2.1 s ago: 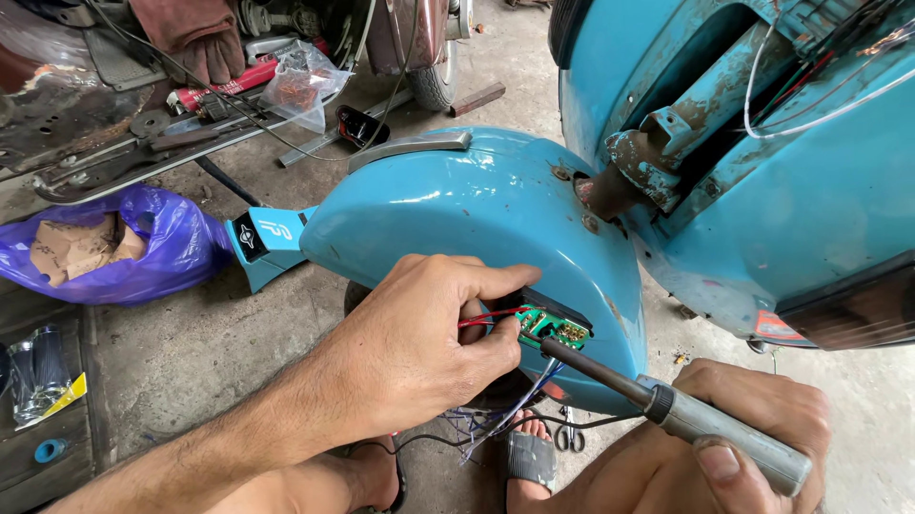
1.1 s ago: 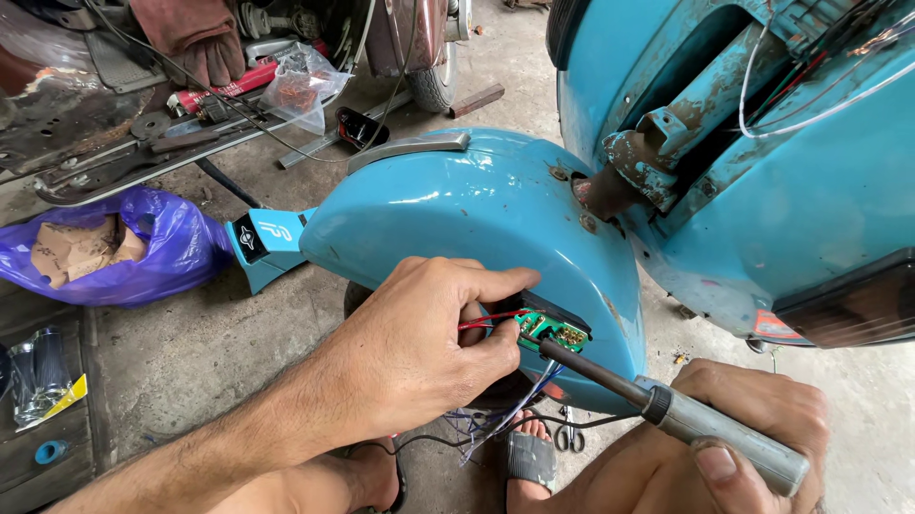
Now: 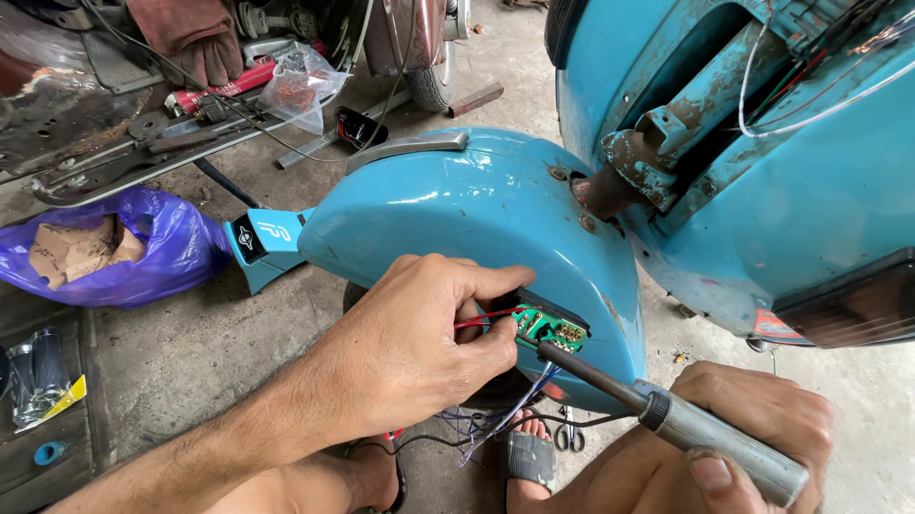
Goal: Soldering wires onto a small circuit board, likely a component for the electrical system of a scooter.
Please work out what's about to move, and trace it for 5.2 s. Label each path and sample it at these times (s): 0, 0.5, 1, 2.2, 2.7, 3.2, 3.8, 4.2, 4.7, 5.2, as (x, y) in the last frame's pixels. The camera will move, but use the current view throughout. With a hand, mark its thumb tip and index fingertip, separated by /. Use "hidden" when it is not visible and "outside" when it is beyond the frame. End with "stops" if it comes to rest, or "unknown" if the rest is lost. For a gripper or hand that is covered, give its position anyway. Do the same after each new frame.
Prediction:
grey soldering iron: (668, 415) (666, 414) (666, 417) (767, 401) (753, 354) (734, 347) (731, 353) (727, 360) (723, 367) (724, 379)
green circuit board in black switch housing: (550, 326) (550, 324) (550, 325) (556, 304) (592, 328) (598, 333) (596, 340) (595, 343) stops
red wire: (475, 320) (475, 318) (474, 320) (399, 417) (424, 440) (427, 435) (416, 421) (408, 420) (476, 334) (478, 335)
left hand: (509, 329)/(536, 284) (507, 328)/(535, 279) (506, 328)/(534, 280) (520, 304)/(544, 262) (549, 325)/(577, 273) (556, 321)/(567, 288) (541, 329)/(548, 325) (527, 328)/(546, 330) (526, 338)/(540, 338) (530, 344)/(527, 342)
right hand: (695, 458)/(665, 440) (698, 456)/(673, 439) (692, 454)/(663, 440) (846, 449)/(728, 401) (622, 387)/(734, 344) (603, 380)/(655, 310) (608, 392)/(661, 316) (616, 388)/(701, 343) (619, 398)/(696, 354) (614, 397)/(692, 356)

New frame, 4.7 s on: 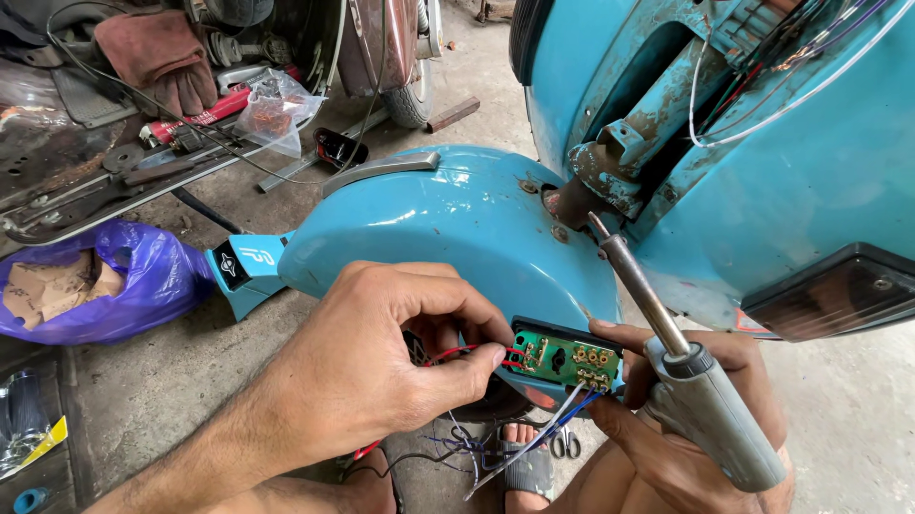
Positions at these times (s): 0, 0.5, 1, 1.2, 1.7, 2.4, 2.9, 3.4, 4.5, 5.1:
grey soldering iron: (689, 370) (691, 382) (691, 384) (695, 388) (686, 398) (690, 399) (710, 378) (722, 375) (634, 411) (628, 408)
green circuit board in black switch housing: (565, 357) (563, 361) (564, 359) (564, 360) (561, 360) (563, 357) (574, 355) (562, 335) (529, 273) (529, 272)
red wire: (446, 354) (450, 354) (376, 449) (378, 451) (380, 451) (390, 461) (409, 454) (409, 471) (415, 433) (418, 436)
left hand: (496, 355)/(509, 354) (501, 360)/(498, 358) (515, 356)/(503, 357) (515, 359)/(503, 359) (503, 360)/(497, 365) (507, 359)/(517, 343) (521, 358)/(534, 321) (522, 345)/(540, 310) (498, 296)/(502, 253) (497, 296)/(504, 254)
right hand: (595, 406)/(663, 359) (589, 406)/(659, 361) (587, 408)/(660, 366) (587, 405)/(643, 346) (582, 407)/(656, 369) (594, 389)/(639, 329) (592, 394)/(661, 354) (642, 395)/(687, 356) (618, 431)/(623, 417) (606, 425)/(623, 402)

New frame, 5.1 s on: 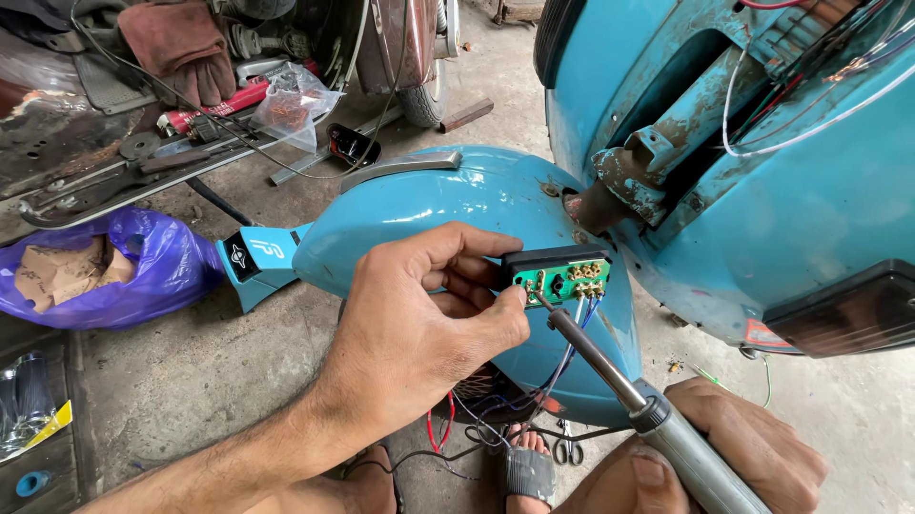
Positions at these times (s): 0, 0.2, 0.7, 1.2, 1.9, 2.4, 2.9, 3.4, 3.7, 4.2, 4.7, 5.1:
grey soldering iron: (656, 421) (657, 423) (659, 424) (658, 420) (767, 368) (781, 338) (715, 369) (708, 361) (706, 363) (712, 366) stops
green circuit board in black switch housing: (558, 278) (557, 275) (558, 277) (560, 279) (563, 305) (555, 313) (561, 296) stops
red wire: (440, 440) (441, 438) (438, 438) (435, 434) (412, 425) (396, 423) (411, 434) (412, 444) stops
left hand: (524, 301)/(531, 259) (523, 299)/(530, 257) (525, 300)/(532, 258) (526, 299)/(533, 257) (519, 312)/(537, 269) (509, 317)/(533, 272) (514, 304)/(535, 264) stops
right hand: (635, 438)/(650, 415) (641, 441)/(653, 420) (640, 444)/(653, 426) (635, 440)/(647, 413) (821, 401)/(758, 418) (871, 358)/(744, 367) (764, 396)/(722, 399) (747, 387)/(720, 389) (745, 392)/(717, 382) (745, 399)/(720, 380) stops

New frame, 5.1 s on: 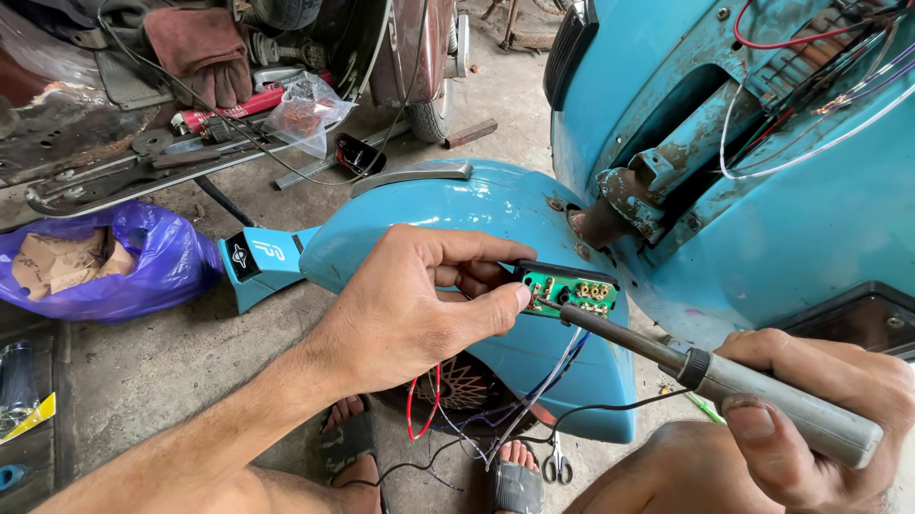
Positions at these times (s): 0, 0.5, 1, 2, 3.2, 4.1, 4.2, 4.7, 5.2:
grey soldering iron: (706, 373) (704, 372) (702, 372) (714, 321) (675, 349) (680, 334) (678, 331) (669, 306) (837, 265)
green circuit board in black switch housing: (568, 291) (568, 293) (569, 294) (588, 309) (574, 312) (577, 306) (577, 305) (576, 291) (583, 288)
red wire: (420, 433) (422, 433) (421, 432) (431, 443) (403, 421) (412, 413) (416, 420) (436, 431) (446, 440)
left hand: (524, 299)/(543, 264) (525, 299)/(544, 265) (525, 299)/(542, 263) (544, 310)/(560, 275) (530, 312)/(543, 279) (530, 312)/(523, 292) (533, 313)/(523, 290) (544, 305)/(532, 255) (552, 306)/(520, 248)
right hand: (737, 400)/(713, 385) (735, 402)/(711, 383) (732, 404)/(708, 387) (616, 352)/(700, 317) (608, 321)/(664, 307) (605, 327)/(659, 297) (602, 320)/(648, 279) (633, 330)/(679, 299) (701, 266)/(873, 205)

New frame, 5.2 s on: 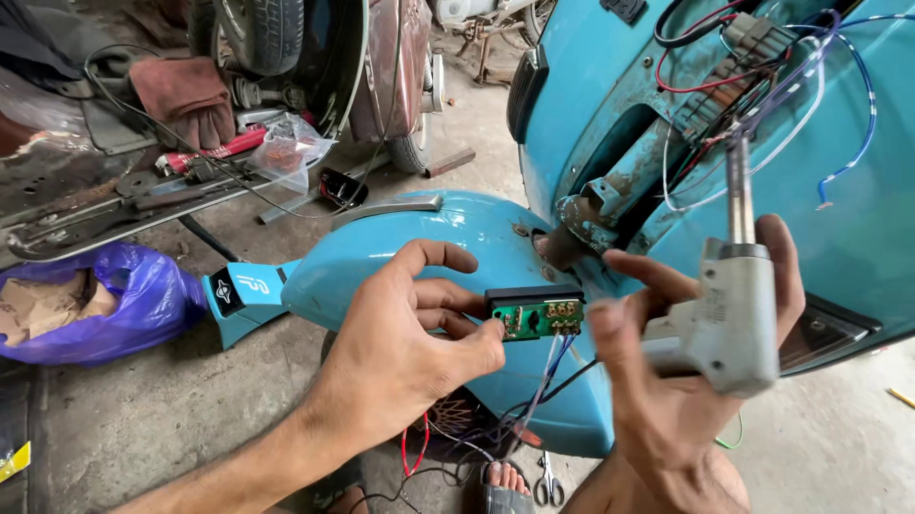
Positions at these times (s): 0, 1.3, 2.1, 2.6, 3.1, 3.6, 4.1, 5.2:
grey soldering iron: (739, 286) (602, 295) (638, 387) (578, 377) (573, 380) (569, 390) stops
green circuit board in black switch housing: (536, 314) (491, 323) (455, 283) (457, 285) stops
red wire: (413, 465) (373, 476) (345, 444) (348, 436) (342, 435) (347, 438) stops
left hand: (507, 333)/(479, 279) (455, 347)/(472, 302) (420, 308)/(395, 231) (424, 308)/(396, 234) (427, 314)/(395, 236) (429, 315)/(402, 238) stops
right hand: (630, 291)/(764, 233) (473, 335)/(645, 237) (717, 458)/(647, 405) (596, 402)/(579, 406) (584, 407)/(584, 409) (569, 423)/(581, 399) stops

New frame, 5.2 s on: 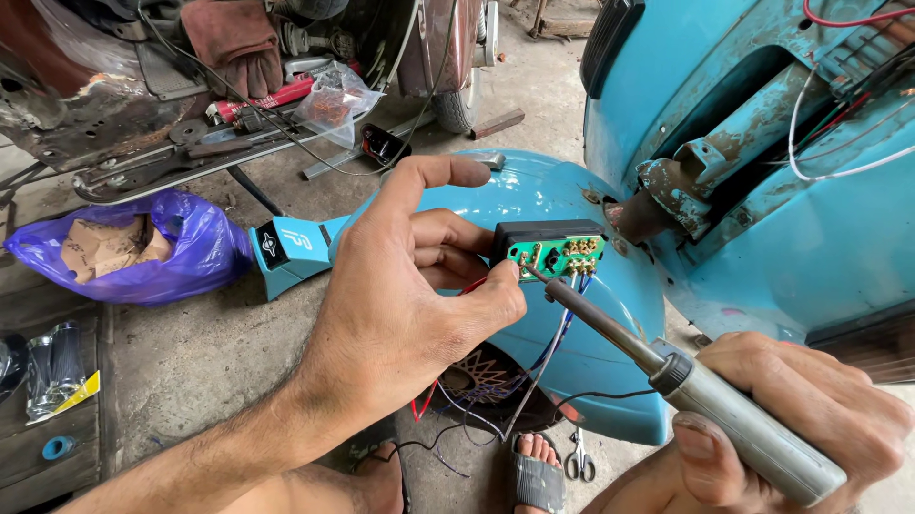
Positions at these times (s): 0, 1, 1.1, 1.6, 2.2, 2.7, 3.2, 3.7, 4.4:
grey soldering iron: (679, 380) (672, 379) (671, 380) (669, 379) (674, 379) (719, 381) (692, 385) (685, 387) (684, 396)
red wire: (422, 410) (468, 292) (467, 292) (465, 293) (467, 294) (469, 289) (473, 290) (472, 292) (430, 405)
right hand: (687, 416)/(687, 392) (669, 419)/(687, 393) (662, 419)/(679, 390) (670, 419)/(683, 390) (672, 420)/(687, 385) (707, 412)/(691, 386) (682, 415)/(679, 391) (679, 413)/(686, 397) (670, 423)/(680, 395)

